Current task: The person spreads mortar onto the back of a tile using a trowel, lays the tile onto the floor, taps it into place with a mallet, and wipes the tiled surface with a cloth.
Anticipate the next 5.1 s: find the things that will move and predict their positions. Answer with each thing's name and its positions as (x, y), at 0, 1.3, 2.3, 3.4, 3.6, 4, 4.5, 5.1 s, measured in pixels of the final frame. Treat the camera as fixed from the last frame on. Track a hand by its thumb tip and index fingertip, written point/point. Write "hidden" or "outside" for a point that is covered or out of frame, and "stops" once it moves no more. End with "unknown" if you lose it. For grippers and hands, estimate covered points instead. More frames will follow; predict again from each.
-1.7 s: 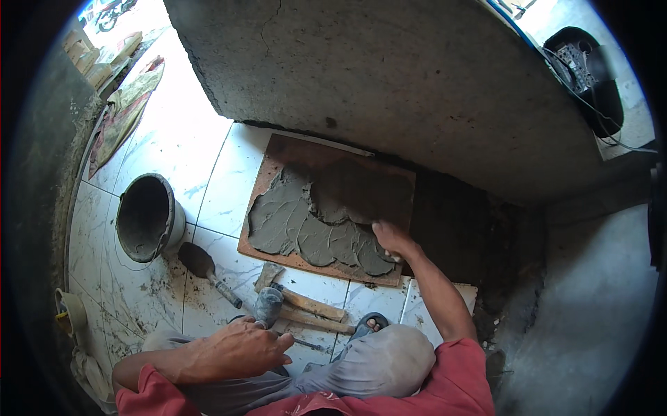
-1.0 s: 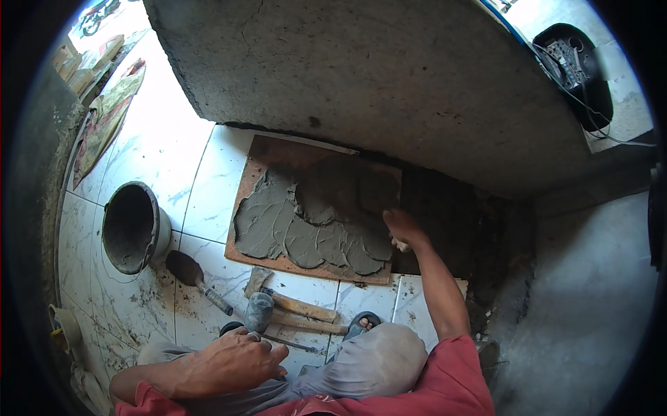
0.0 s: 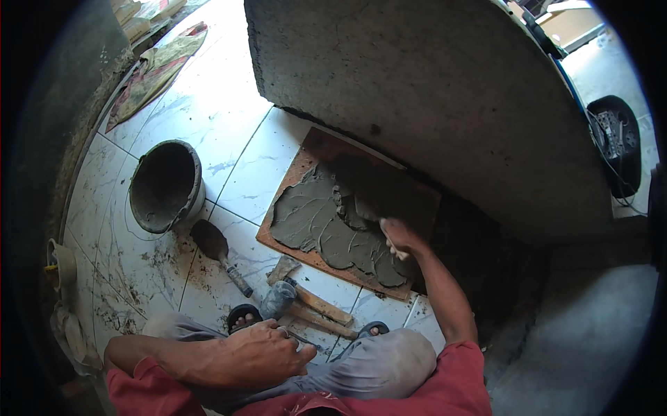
mortar trowel with pale wooden handle: (375, 213) (349, 177) (368, 196) (331, 190) (355, 171) (332, 189) (337, 201) (364, 226)
left hand: (305, 374)/(297, 355) (303, 378)/(303, 363) (305, 380)/(300, 363) (308, 389)/(302, 370) (310, 388)/(305, 369) (308, 387)/(301, 370) (309, 388)/(300, 372) (298, 389)/(295, 371)
right hand: (385, 222)/(385, 231) (353, 185)/(358, 191) (370, 203)/(374, 204) (343, 199)/(349, 203) (361, 175)/(368, 178) (349, 194)/(353, 206) (357, 207)/(360, 209) (380, 241)/(386, 241)

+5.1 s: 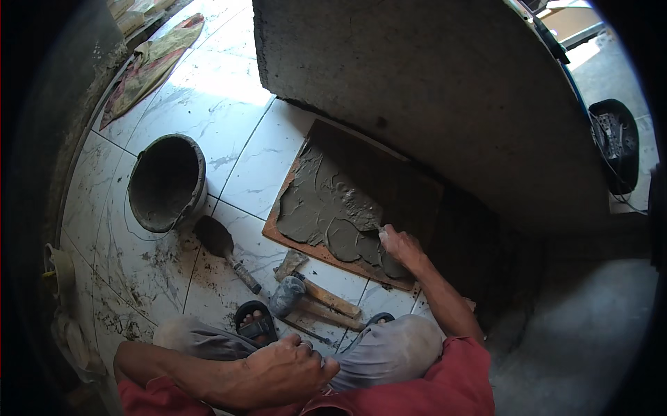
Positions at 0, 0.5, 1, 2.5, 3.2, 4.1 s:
mortar trowel with pale wooden handle: (369, 218) (398, 227) (396, 204) (341, 232) (439, 210) (398, 216)
left hand: (320, 386)/(316, 367) (320, 385)/(318, 367) (321, 384)/(315, 364) (333, 381)/(328, 364) (331, 387)/(326, 370) (328, 381)/(324, 363)
right hand: (385, 234)/(390, 233) (400, 235)/(396, 241) (396, 219)/(398, 225) (358, 244)/(360, 247) (429, 248)/(440, 241) (386, 248)/(397, 240)

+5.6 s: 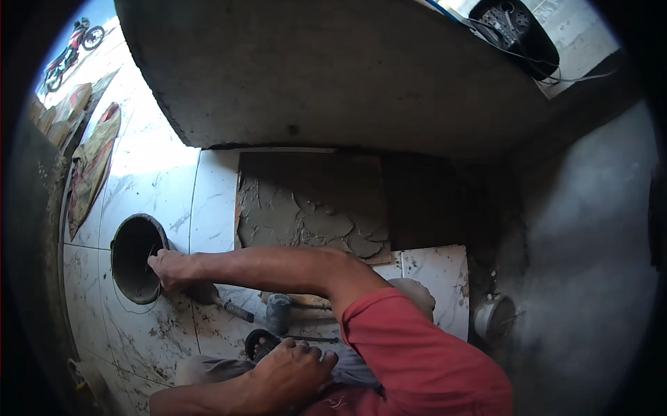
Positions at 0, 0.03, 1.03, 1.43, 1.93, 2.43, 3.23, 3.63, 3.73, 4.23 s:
large marble-pattern tile with terracotta back: (313, 206) (313, 206) (313, 206) (300, 209) (296, 209) (306, 213) (315, 239) (324, 194) (328, 176) (317, 167)
left hand: (329, 379)/(321, 364) (330, 379)/(320, 363) (223, 259)/(219, 256) (213, 250)/(209, 251) (214, 252)/(210, 255) (218, 249)/(218, 257) (219, 257)/(219, 268) (207, 182)/(210, 189) (203, 168)/(207, 173) (220, 169)/(219, 169)
right hand: (166, 274)/(160, 261) (168, 276)/(161, 263) (404, 273)/(405, 267) (426, 255)/(427, 251) (426, 249)/(427, 250) (383, 244)/(383, 239) (407, 265)/(405, 260) (442, 192)/(440, 185) (434, 182)/(434, 175) (415, 170)/(416, 163)

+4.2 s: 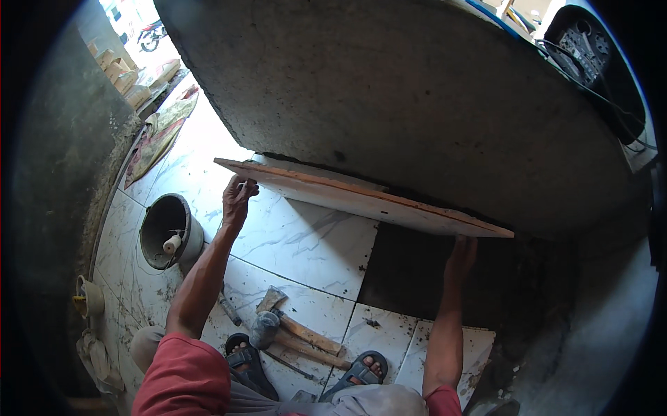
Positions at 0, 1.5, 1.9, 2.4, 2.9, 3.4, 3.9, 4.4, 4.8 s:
large marble-pattern tile with terracotta back: (360, 203) (435, 270) (429, 261) (426, 264) (435, 266) (441, 263) stops
rubber mallet with wooden handle: (285, 339) (285, 339) (285, 339) (285, 339) (285, 339) (285, 339) (280, 341) (405, 309) (408, 299)
left hand: (254, 180)/(255, 179) (377, 239)/(370, 246) (376, 237)/(369, 244) (378, 240)/(370, 245) (384, 256)/(380, 242) (363, 283)/(382, 254) stops
right hand: (463, 235)/(468, 226) (507, 273)/(504, 283) (504, 269)/(503, 274) (498, 266)/(500, 270) (494, 278)/(498, 279) (493, 287)/(499, 281) (296, 355)/(296, 347) (395, 343)/(410, 327) (398, 327)/(413, 314)

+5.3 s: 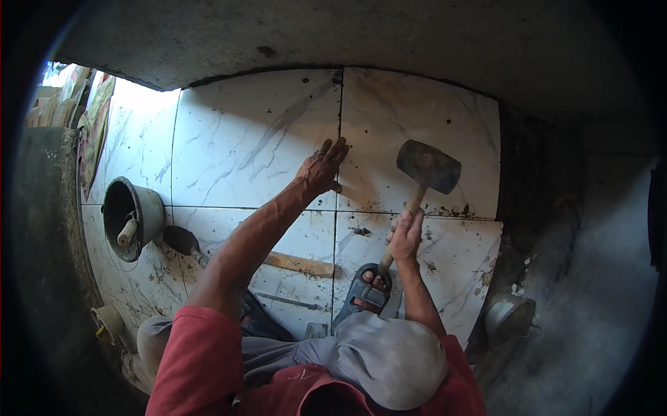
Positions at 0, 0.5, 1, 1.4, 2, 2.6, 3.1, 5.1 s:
rubber mallet with wooden handle: (419, 193) (425, 146) (398, 114) (408, 116) (396, 102) (403, 113) (406, 106) (500, 185)
left hand: (336, 189)/(346, 147) (334, 191)/(344, 148) (336, 193)/(344, 149) (349, 189)/(347, 151) (351, 179)/(357, 131) (353, 177)/(359, 130) (350, 179)/(353, 131) (407, 194)/(423, 154)
right hand: (404, 211)/(401, 211) (409, 169)/(407, 173) (387, 134)/(393, 134) (403, 147)/(406, 143) (393, 134)/(392, 137) (389, 138)/(389, 145) (400, 139)/(400, 146) (475, 212)/(470, 217)

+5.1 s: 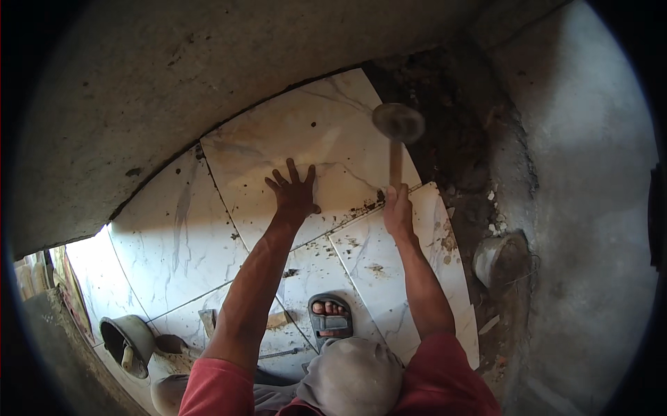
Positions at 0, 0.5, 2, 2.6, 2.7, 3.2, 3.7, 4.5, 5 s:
rubber mallet with wooden handle: (396, 152) (381, 104) (270, 137) (315, 113) (344, 100) (423, 140) (421, 175) (404, 158) (418, 196)
right hand: (390, 191)/(391, 197) (373, 146)/(377, 151) (295, 159)/(308, 157) (332, 145)/(344, 151) (350, 141)/(359, 149) (419, 184)/(421, 189) (428, 213)/(429, 216) (413, 195)/(418, 198) (417, 229)/(422, 230)

